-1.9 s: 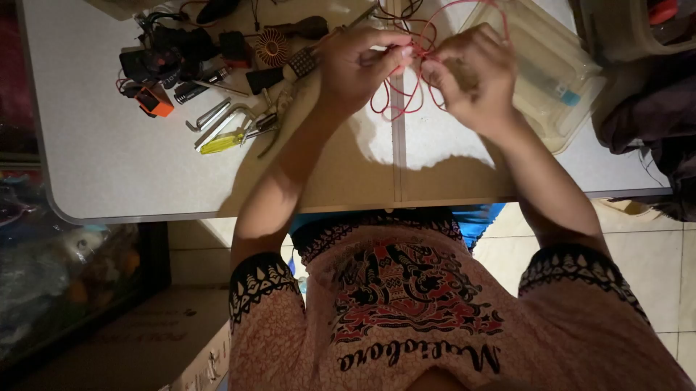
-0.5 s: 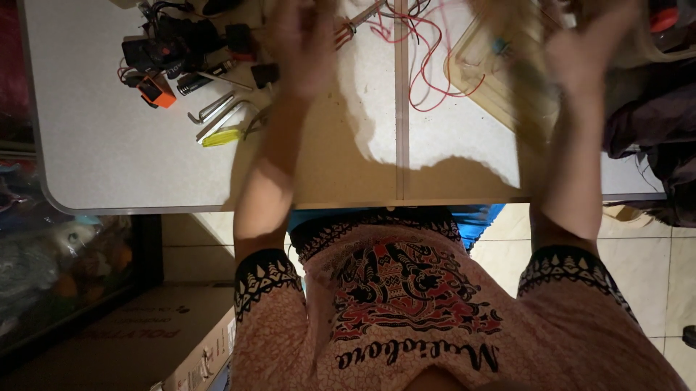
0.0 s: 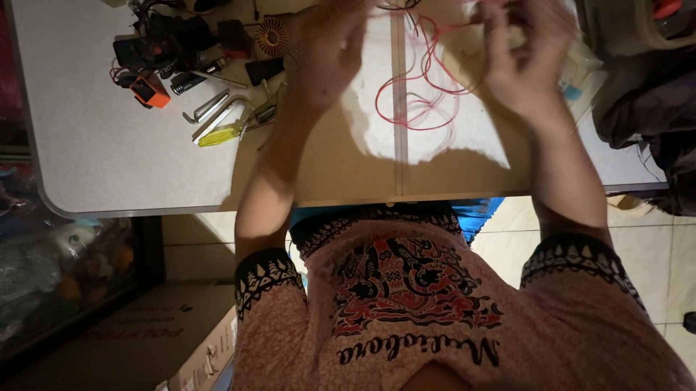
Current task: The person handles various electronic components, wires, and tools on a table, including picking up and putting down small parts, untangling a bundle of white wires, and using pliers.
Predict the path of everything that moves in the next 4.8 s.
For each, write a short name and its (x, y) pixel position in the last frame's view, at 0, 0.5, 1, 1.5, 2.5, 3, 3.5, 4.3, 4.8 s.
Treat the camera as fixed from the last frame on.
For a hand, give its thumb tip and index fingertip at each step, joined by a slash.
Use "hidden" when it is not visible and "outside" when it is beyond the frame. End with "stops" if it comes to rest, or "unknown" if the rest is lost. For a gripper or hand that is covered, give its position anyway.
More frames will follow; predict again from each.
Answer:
red wire: (424, 76) (406, 45) (415, 53) (406, 76) (393, 98) (383, 91) (372, 84) outside hidden
left hand: (377, 25)/(386, 15) outside/(320, 5) outside/(292, 11) (360, 15)/(354, 17) unknown
right hand: (476, 31)/(468, 22) outside outside (517, 47)/outside (374, 50)/(378, 70) unknown

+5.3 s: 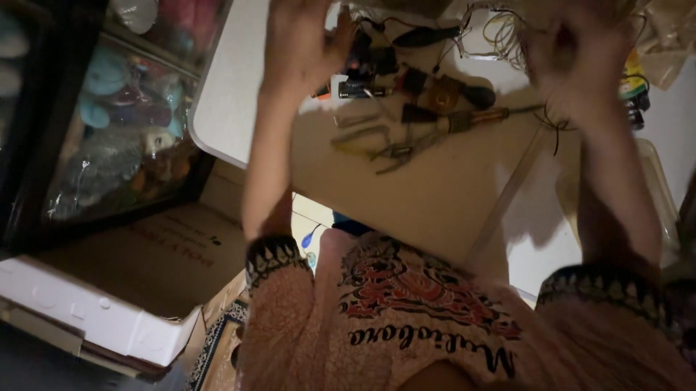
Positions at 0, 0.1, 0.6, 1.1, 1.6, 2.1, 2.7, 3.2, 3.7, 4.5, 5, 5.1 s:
black hex key holder: (419, 114) (419, 114) (419, 114) (419, 114) (419, 114) (419, 114) (419, 114) (409, 109) (436, 140) (475, 184) (481, 186) (482, 188)
left hand: (344, 24)/(341, 8) (342, 76)/(346, 57) (375, 166)/(377, 163) (360, 168)/(368, 161) (306, 143)/(304, 125) (348, 126)/(345, 115) (385, 114)/(387, 98) (382, 103)/(391, 89) (404, 126)/(419, 107) (396, 165)/(396, 155) (326, 124)/(332, 112) (322, 126)/(328, 121)
right hand: (548, 44)/(555, 41) (524, 104)/(531, 109) (491, 186)/(490, 170) (489, 187)/(487, 174) (490, 186)/(486, 175) (489, 181)/(486, 169) (490, 186)/(486, 171) (486, 184)/(484, 172) (482, 186)/(482, 174) (487, 192)/(480, 197) (493, 193)/(489, 200) (492, 194)/(488, 202)

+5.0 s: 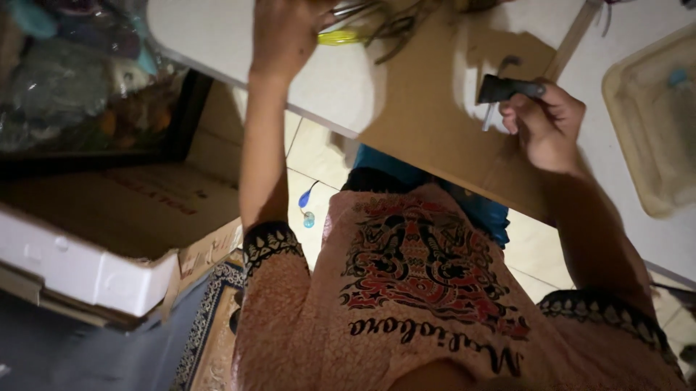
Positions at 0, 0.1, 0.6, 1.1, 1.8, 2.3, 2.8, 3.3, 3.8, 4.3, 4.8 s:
black hex key holder: (508, 89) (509, 91) (499, 98) (510, 99) (511, 101) (515, 96) (519, 92) (496, 98) (457, 85) (414, 41) (449, 59)
thick silver hex key: (492, 103) (494, 102) (482, 107) hidden hidden hidden (489, 103) (485, 114) (451, 101) (407, 61) (443, 78)
medium silver hex key: (342, 5) (342, 5) (342, 5) (342, 5) (342, 5) (342, 5) (342, 5) (342, 5) (342, 5) (336, 6) outside
left hand: (329, 17)/(336, 0) (325, 16)/(332, 7) (357, 14)/(379, 3) (478, 98)/(493, 80) (492, 90)/(507, 75) (516, 106)/(521, 98) (518, 116)/(534, 85) (488, 105)/(497, 81) (431, 74)/(435, 34) (319, 15)/(332, 3) outside
right hand: (522, 98)/(516, 108) (520, 100)/(515, 109) (509, 105)/(514, 98) (509, 105)/(510, 102) (502, 106)/(507, 108) (507, 109)/(511, 106) (514, 101)/(511, 105) (505, 107)/(504, 105) (471, 92)/(473, 89) (429, 46)/(423, 50) (466, 63)/(466, 62)

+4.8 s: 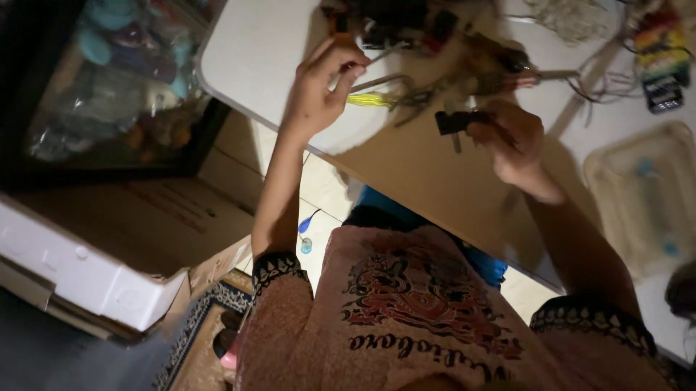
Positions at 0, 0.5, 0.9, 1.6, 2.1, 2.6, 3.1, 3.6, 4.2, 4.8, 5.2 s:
black hex key holder: (462, 121) (582, 148) (600, 152) (598, 157) (597, 158) (592, 160) (583, 164) (599, 164) (601, 167) (610, 166) (598, 160)
thick silver hex key: (456, 136) (567, 153) (573, 156) (585, 161) (584, 160) (580, 165) (569, 171) (583, 170) (583, 172) (588, 174) (576, 168)
medium silver hex key: (378, 56) (624, 132) (643, 132) (644, 139) (647, 145) (650, 146) (636, 144) (640, 145) (646, 148) (611, 163) (594, 170)
small thin hex key: hidden hidden hidden hidden hidden hidden hidden hidden hidden (615, 153) (599, 140)
left hand: (361, 65)/(359, 61) (574, 119)/(590, 103) (623, 113)/(639, 106) (620, 113)/(639, 101) (629, 124)/(639, 118) (632, 126)/(646, 120) (623, 118)/(628, 113) (631, 122)/(634, 118) (632, 125)/(637, 126) (606, 148)/(625, 142) (606, 126)/(631, 110)
right hand: (477, 125)/(477, 124) (584, 157)/(590, 160) (605, 161)/(609, 158) (598, 166)/(608, 164) (598, 166)/(608, 164) (596, 168)/(602, 170) (591, 172)/(591, 177) (605, 173)/(605, 171) (605, 173)/(606, 172) (613, 172)/(611, 171) (604, 170)/(601, 168)

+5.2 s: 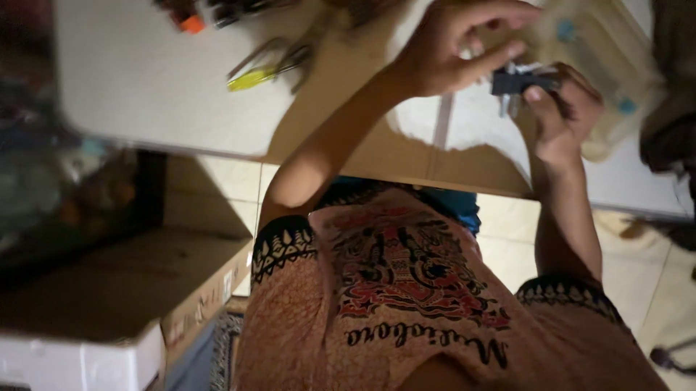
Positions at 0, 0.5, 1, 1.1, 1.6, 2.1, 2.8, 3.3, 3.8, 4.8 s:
black hex key holder: (522, 83) (487, 63) (468, 55) (468, 57) (463, 63) (499, 61) (523, 69) (523, 76) (509, 79) (483, 88)
thick silver hex key: (503, 98) (473, 79) (454, 70) (454, 71) (451, 76) (485, 74) (511, 84) (510, 87) (498, 85) (482, 100)
medium silver hex key: (513, 96) (483, 78) (465, 72) (465, 74) (464, 80) (497, 74) (522, 83) (521, 88) hidden hidden
long silver hex key: hidden hidden hidden hidden hidden (436, 45) (473, 47) (479, 46) (474, 56) (511, 70)
small thin hex key: (515, 61) (492, 49) (471, 40) (472, 41) (464, 48) (504, 44) (542, 46) (529, 60) (511, 67) hidden
left hand: (511, 45)/(527, 19) (297, 35)/(285, 26) (284, 13)/(261, 10) (281, 12)/(253, 7) (269, 17)/(265, 22) (404, 17)/(401, 6) (443, 19)/(440, 6) (458, 15)/(462, 6) (459, 40)/(458, 27) (484, 46)/(482, 42)
right hand: (529, 91)/(530, 90) (498, 74)/(497, 74) (480, 59)/(478, 63) (479, 60)/(477, 67) (477, 67)/(473, 68) (511, 66)/(507, 68) (539, 72)/(530, 73) (537, 79)/(536, 80) (521, 83)/(523, 81) (495, 91)/(507, 95)

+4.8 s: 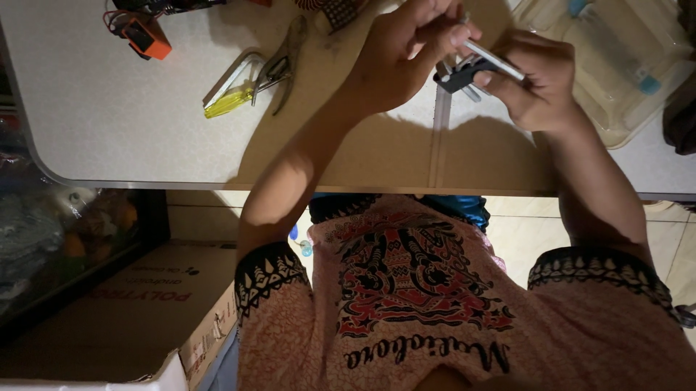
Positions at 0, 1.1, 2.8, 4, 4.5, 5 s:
black hex key holder: (465, 74) (477, 72) (509, 57) (487, 55) (479, 61) (479, 58)
thick silver hex key: (465, 87) (473, 85) (491, 74) (469, 74) stops
medium silver hex key: hidden hidden (499, 71) (478, 73) (474, 78) hidden
long silver hex key: (489, 56) (456, 44) (454, 44) (451, 78) (452, 85) (457, 79)
left hand: (457, 33)/(456, 29) (444, 12)/(438, 10) (452, 22)/(439, 18) (450, 63)/(453, 37) (456, 58)/(470, 37) (455, 34)/(469, 35)
right hand: (478, 77)/(492, 79) (483, 76)/(498, 71) (517, 64)/(514, 53) (500, 56)/(493, 61) (491, 57)/(485, 60) (487, 67)/(493, 69)

